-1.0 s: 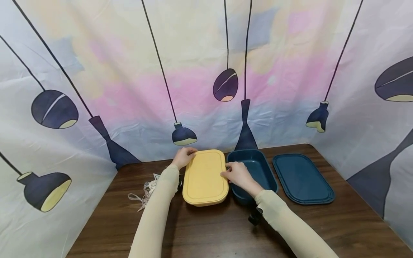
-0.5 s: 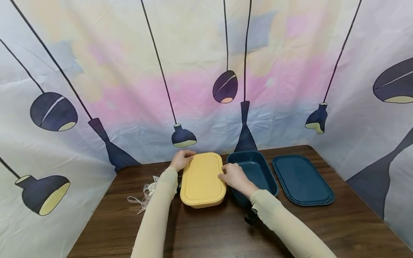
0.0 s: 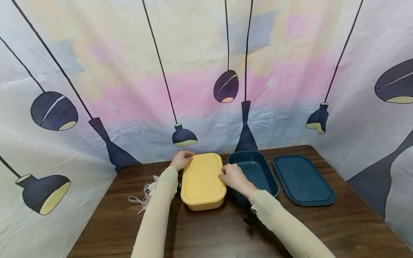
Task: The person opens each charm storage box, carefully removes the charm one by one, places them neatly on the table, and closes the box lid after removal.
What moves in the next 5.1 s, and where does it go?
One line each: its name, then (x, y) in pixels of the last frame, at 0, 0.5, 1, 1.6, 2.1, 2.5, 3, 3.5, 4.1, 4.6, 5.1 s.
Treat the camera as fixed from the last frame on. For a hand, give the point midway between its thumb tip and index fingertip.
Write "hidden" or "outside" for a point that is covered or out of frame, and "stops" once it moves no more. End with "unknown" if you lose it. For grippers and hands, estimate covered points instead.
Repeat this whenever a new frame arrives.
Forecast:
dark teal box lid: (303, 180) (303, 180) (303, 180) (303, 180) (303, 180) (303, 180) (304, 179) (304, 179) (306, 178) (312, 165) (301, 150)
left hand: (189, 156) (188, 156) (190, 147) (234, 143) (280, 167) (296, 189) (304, 202) (302, 208) (301, 202) (304, 185) (293, 157)
right hand: (216, 177) (215, 177) (226, 159) (278, 150) (305, 154) (315, 165) (317, 174) (319, 176) (324, 174) (328, 164) (316, 148)

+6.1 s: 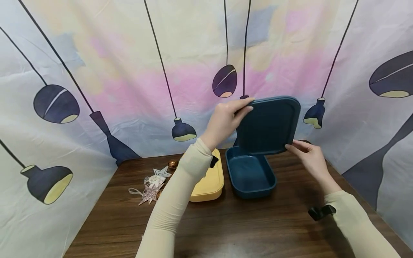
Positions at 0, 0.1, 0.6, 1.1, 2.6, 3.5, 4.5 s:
dark teal box lid: (268, 125) (263, 128) (253, 148) (250, 159) (250, 169) (248, 168) (245, 166)
left hand: (249, 104) (244, 102) (230, 115) (228, 131) (226, 148) (225, 149) (220, 150)
right hand: (285, 144) (284, 146) (275, 160) (269, 168) (265, 172) (262, 171) (258, 170)

